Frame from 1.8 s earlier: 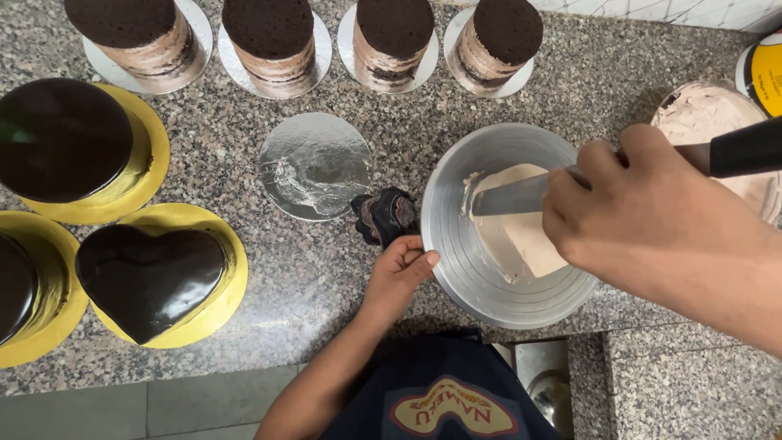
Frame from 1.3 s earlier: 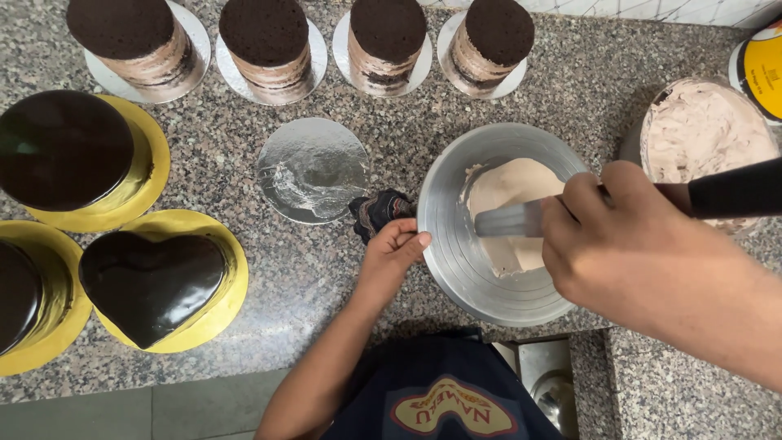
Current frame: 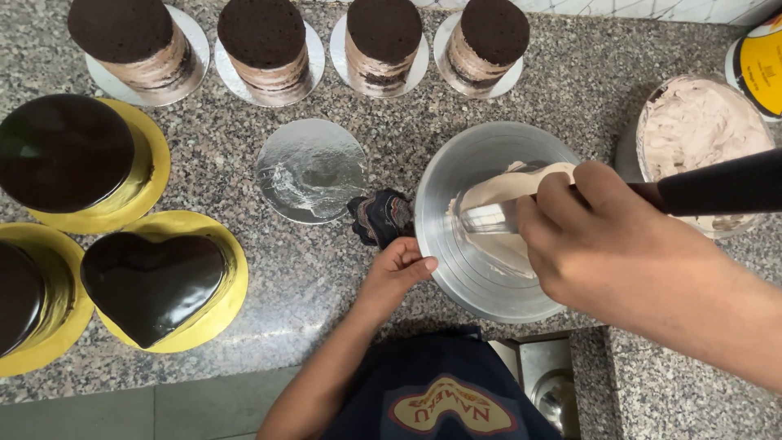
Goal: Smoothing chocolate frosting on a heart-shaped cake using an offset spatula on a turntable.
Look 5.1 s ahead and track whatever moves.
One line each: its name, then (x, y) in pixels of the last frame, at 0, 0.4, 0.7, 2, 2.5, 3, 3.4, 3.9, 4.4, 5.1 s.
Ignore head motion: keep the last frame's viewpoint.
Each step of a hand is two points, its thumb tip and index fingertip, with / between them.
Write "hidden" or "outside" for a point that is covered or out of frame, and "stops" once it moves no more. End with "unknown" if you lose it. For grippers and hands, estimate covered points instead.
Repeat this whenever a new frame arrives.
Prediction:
metal icing spatula with black handle: (574, 208) (584, 170) (584, 174) (635, 259) (707, 333) (762, 291) (707, 248) (633, 282) (670, 319) (638, 290)
round metal turntable: (510, 222) (509, 220) (510, 220) (516, 225) (520, 222) (528, 222) (524, 220) (520, 213) stops
heart-shaped cake with pale frosting: (516, 214) (517, 219) (515, 219) (530, 210) (534, 216) (542, 213) (538, 213) stops
left hand: (431, 260)/(433, 248) (442, 280)/(445, 268) (444, 280)/(447, 269) (424, 217)/(425, 206) (422, 225)/(423, 215) (434, 257)/(439, 247) (432, 259)/(437, 251) (446, 282)/(450, 274) (432, 259)/(437, 255) (419, 247)/(411, 201)
right hand: (592, 224)/(590, 208) (605, 216)/(600, 208) (598, 225)/(581, 209) (649, 294)/(652, 276) (714, 372)/(677, 333) (759, 298)/(779, 283) (701, 262)/(717, 239) (608, 312)/(638, 282) (675, 329)/(659, 309) (630, 334)/(609, 313)

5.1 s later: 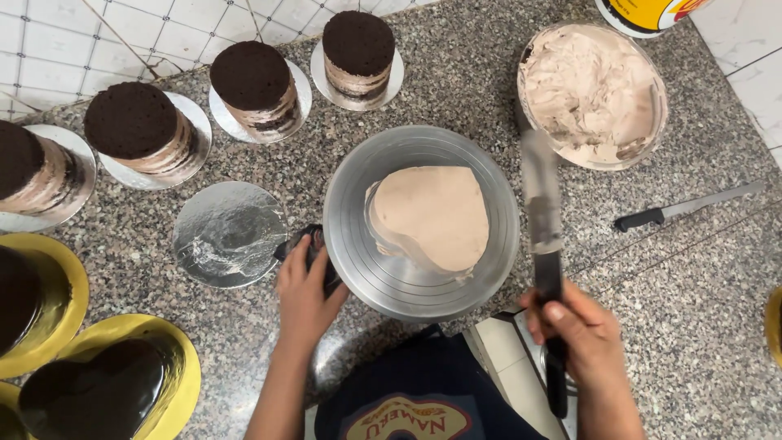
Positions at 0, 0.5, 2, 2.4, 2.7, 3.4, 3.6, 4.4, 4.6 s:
metal icing spatula with black handle: (547, 263) (345, 317) (531, 231) (472, 123) (429, 109) (438, 105) (444, 107) (436, 168) (440, 181)
dark crumpled cloth: (308, 251) (286, 321) (288, 253) stops
left hand: (345, 284)/(321, 244) (277, 344)/(287, 293) (359, 300)/(359, 284) (378, 307)/(389, 299) stops
right hand: (551, 308)/(531, 292) (374, 372)/(353, 318) (575, 247)/(519, 236) (459, 183)/(435, 163) (407, 174)/(407, 163) (426, 183)/(434, 165) (434, 191)/(431, 171) (450, 229)/(449, 218) (457, 239)/(450, 229)

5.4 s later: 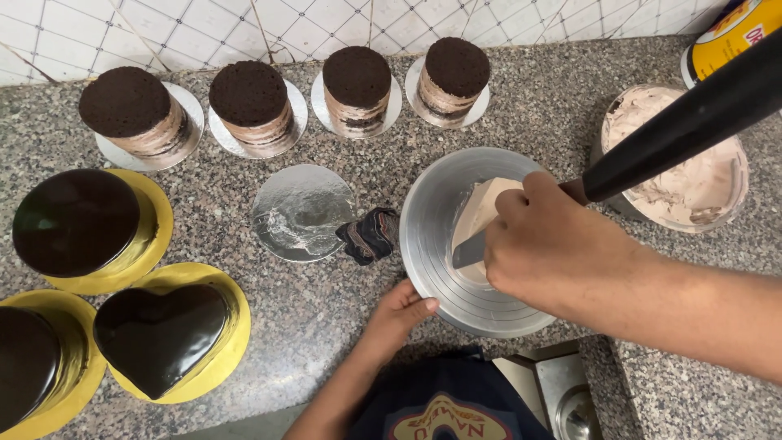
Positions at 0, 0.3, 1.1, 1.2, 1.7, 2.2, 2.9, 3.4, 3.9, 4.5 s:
metal icing spatula with black handle: (544, 210) (539, 208) (548, 209) (552, 206) (562, 209) (549, 219) (524, 231) (536, 229) (567, 253) (623, 291)
left hand: (433, 299)/(439, 285) (436, 299)/(437, 277) (423, 286)/(423, 269) (426, 287)/(427, 273) (435, 298)/(437, 276) (430, 299)/(433, 275) (420, 284)/(415, 260) (430, 293)/(422, 262) (422, 287)/(422, 268) (422, 285)/(421, 268)
right hand: (555, 259)/(555, 245) (565, 253)/(559, 236) (562, 249)/(562, 241) (559, 250)/(562, 241) (564, 257)/(561, 245) (562, 267)/(556, 249) (543, 278)/(543, 260) (556, 276)/(548, 256) (572, 299)/(570, 281) (620, 346)/(623, 332)

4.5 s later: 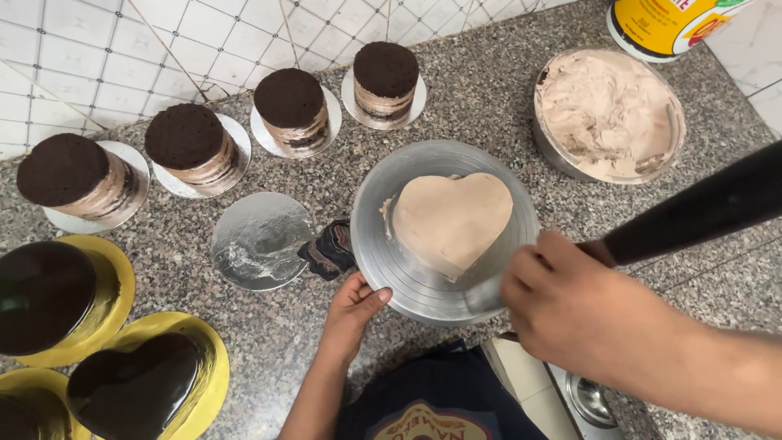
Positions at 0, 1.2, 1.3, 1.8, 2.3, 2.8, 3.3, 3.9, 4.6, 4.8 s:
metal icing spatula with black handle: (562, 263) (636, 268) (622, 279) (572, 340) (552, 331) (542, 327) (610, 295) (582, 302) (533, 227) (488, 214)
heart-shaped cake with pale frosting: (452, 221) (455, 220) (454, 219) (452, 226) (450, 228) (447, 225) (444, 223) (442, 219) (439, 210) (441, 213)
left hand: (387, 291)/(384, 274) (379, 291)/(387, 285) (383, 296)/(391, 292) (364, 276)/(371, 279) (367, 284)/(371, 282) (371, 287)/(374, 286) (358, 268)/(365, 273) (352, 283)/(363, 280) (385, 300)/(390, 289) (382, 297)/(388, 289)
right hand: (567, 317)/(568, 303) (640, 268)/(639, 256) (626, 279)/(619, 267) (576, 356)/(573, 329) (548, 343)/(551, 311) (539, 340)/(544, 307) (593, 324)/(618, 291) (570, 319)/(584, 295) (543, 278)/(509, 249) (515, 258)/(507, 248)

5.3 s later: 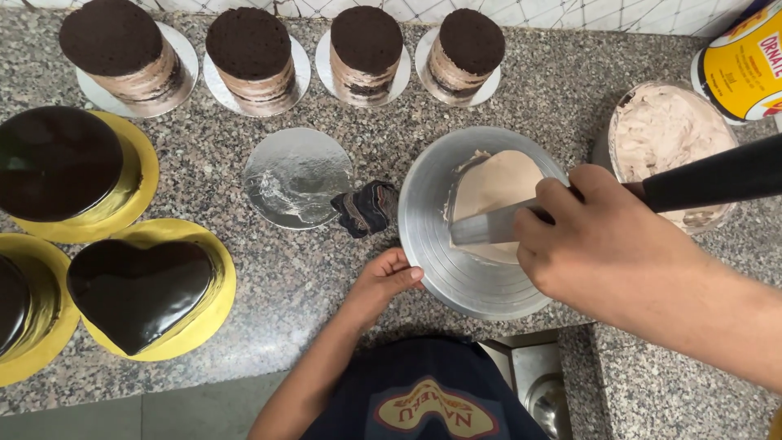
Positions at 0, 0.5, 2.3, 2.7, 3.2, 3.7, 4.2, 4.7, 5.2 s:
metal icing spatula with black handle: (574, 208) (575, 176) (695, 95) (626, 265) (619, 304) (386, 249) (433, 316) (615, 324) (576, 312)
dark crumpled cloth: (365, 208) (365, 208) (365, 208) (366, 195) (352, 236) (368, 271) (349, 249) (369, 203) (369, 203)
left hand: (418, 269)/(425, 262) (419, 270)/(424, 262) (394, 260)/(394, 250) (391, 224)/(388, 189) (361, 245)/(353, 215) (406, 272)/(362, 206) (375, 241)/(341, 183) (415, 234)/(409, 220) (412, 244)/(412, 233)
right hand: (592, 250)/(588, 244) (594, 226)/(588, 217) (688, 142)/(707, 104) (602, 279)/(635, 259) (588, 315)/(622, 289) (412, 310)/(401, 261) (453, 363)/(441, 315) (587, 348)/(615, 304) (553, 329)/(583, 294)

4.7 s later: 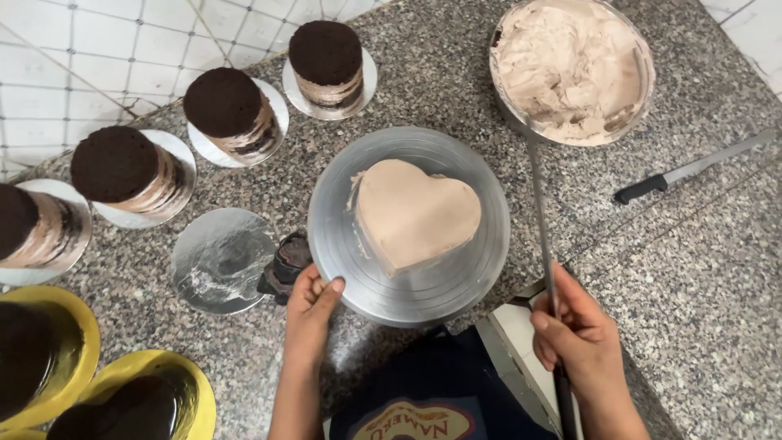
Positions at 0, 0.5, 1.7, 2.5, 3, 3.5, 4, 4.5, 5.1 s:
metal icing spatula with black handle: (551, 287) (517, 287) (485, 300) (511, 285) (506, 286) (496, 293) (480, 296) (485, 287) (557, 252)
left hand: (337, 279)/(333, 263) (343, 287)/(343, 273) (350, 292)/(349, 280) (349, 296)/(357, 284) (345, 294)/(350, 284) (350, 297)/(355, 285) (355, 298)/(359, 286) (378, 314)/(386, 303) (339, 291)/(345, 285)
right hand: (533, 323)/(545, 265) (501, 313)/(517, 265) (474, 327)/(483, 272) (495, 323)/(509, 270) (493, 320)/(504, 268) (483, 322)/(493, 270) (473, 329)/(481, 276) (484, 338)/(492, 283) (555, 270)/(545, 244)

